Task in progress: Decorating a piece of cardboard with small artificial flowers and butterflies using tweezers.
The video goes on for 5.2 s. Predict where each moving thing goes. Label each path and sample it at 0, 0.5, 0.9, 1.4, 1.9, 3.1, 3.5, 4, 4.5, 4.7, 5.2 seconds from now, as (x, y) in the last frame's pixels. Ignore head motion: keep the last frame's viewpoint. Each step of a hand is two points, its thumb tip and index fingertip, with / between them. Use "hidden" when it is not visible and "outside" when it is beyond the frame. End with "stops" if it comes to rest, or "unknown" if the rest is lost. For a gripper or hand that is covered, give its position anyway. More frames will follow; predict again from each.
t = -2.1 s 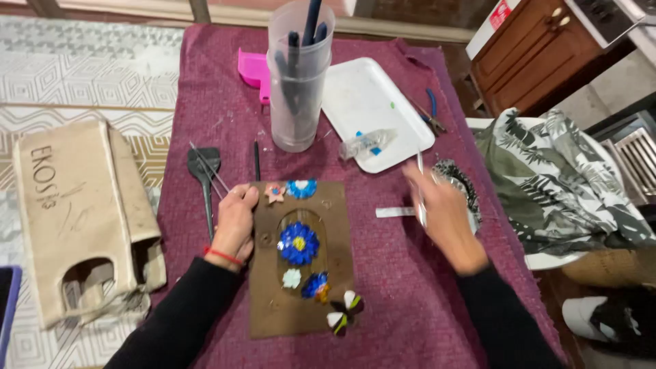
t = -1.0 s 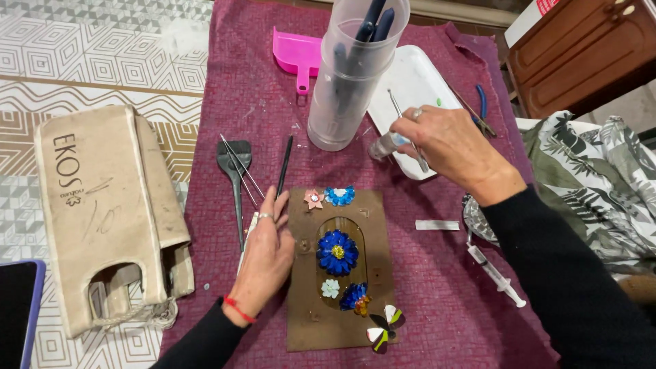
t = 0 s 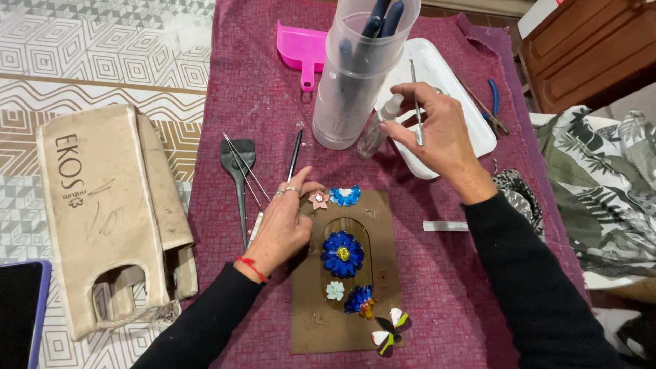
thin metal cuticle pusher: (417, 103) (442, 123) (422, 211) (423, 215) (424, 225) (405, 203) (368, 227) (363, 223) (362, 221) (363, 221) (358, 225)
left hand: (298, 217)/(305, 166) (298, 208)/(317, 169) (319, 209)/(310, 163) (313, 209)/(305, 172) (311, 228)/(322, 201) (304, 246)/(301, 225) stops
right hand: (381, 125)/(392, 94) (404, 132)/(418, 106) (400, 208)/(403, 193) (409, 210)/(406, 189) (406, 213)/(409, 200) (388, 197)/(399, 201) (353, 220)/(364, 223) (350, 217)/(359, 219) (348, 214)/(356, 218) (350, 213)/(356, 216) (348, 218)/(356, 219)

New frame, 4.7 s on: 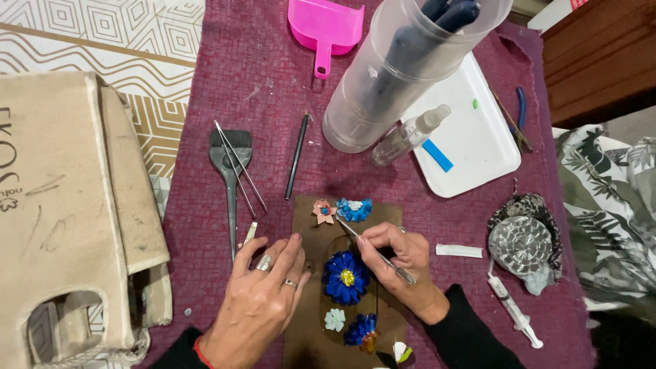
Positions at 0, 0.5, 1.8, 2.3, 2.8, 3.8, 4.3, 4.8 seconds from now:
thin metal cuticle pusher: (375, 251) (370, 256) (336, 255) (334, 255) stops
right hand: (360, 239)/(368, 244) (357, 244)/(367, 248) (331, 243)/(337, 253) (327, 244)/(333, 252) (322, 241)/(329, 254) (322, 243)/(327, 252) (327, 240)/(331, 249) (327, 241)/(331, 248)

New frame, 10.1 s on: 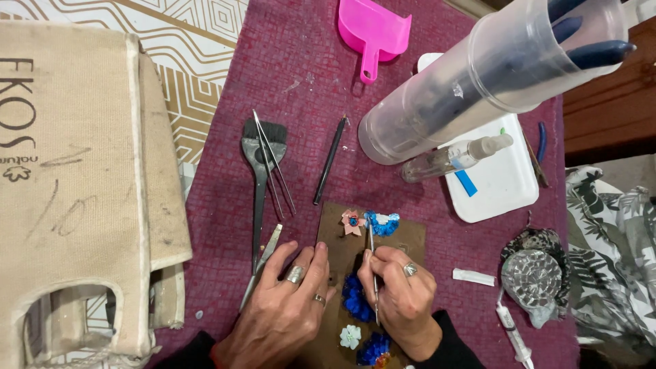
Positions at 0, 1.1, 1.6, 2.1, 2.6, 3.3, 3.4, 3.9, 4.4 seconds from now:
left hand: (329, 292)/(319, 259) (331, 292)/(320, 259) (329, 290)/(317, 263) (329, 291)/(318, 262) (330, 290)/(319, 258) (329, 293)/(316, 266) (329, 291)/(317, 262) (328, 292)/(312, 269) (327, 292)/(309, 278)

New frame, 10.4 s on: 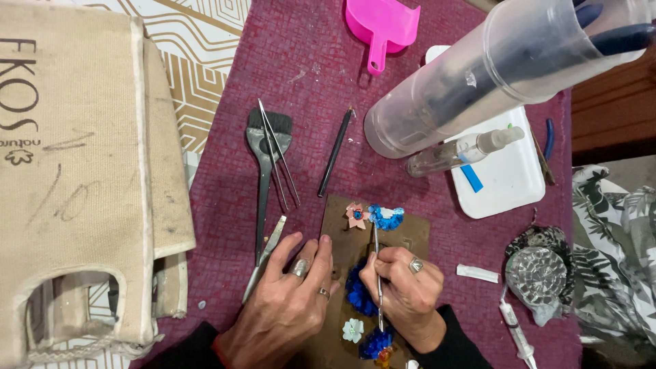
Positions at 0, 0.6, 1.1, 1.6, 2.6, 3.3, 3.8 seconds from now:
thin metal cuticle pusher: (378, 276) (382, 277) (384, 279) (395, 277) (418, 294) (487, 251) (450, 237)
metal tweezers: (277, 154) (277, 154) (277, 154) (277, 154) (303, 181) (466, 251) (431, 239)
left hand: (327, 289)/(309, 277) (328, 292)/(309, 280) (332, 290)/(310, 281) (331, 284)/(321, 253) (288, 208)/(266, 216) (320, 270)/(337, 245) (322, 272)/(337, 245)
right hand: (367, 254)/(382, 268) (369, 253)/(386, 270) (369, 254)/(387, 273) (380, 252)/(394, 269) (390, 290)/(384, 271) (448, 260)/(442, 242) (418, 245)/(412, 230)

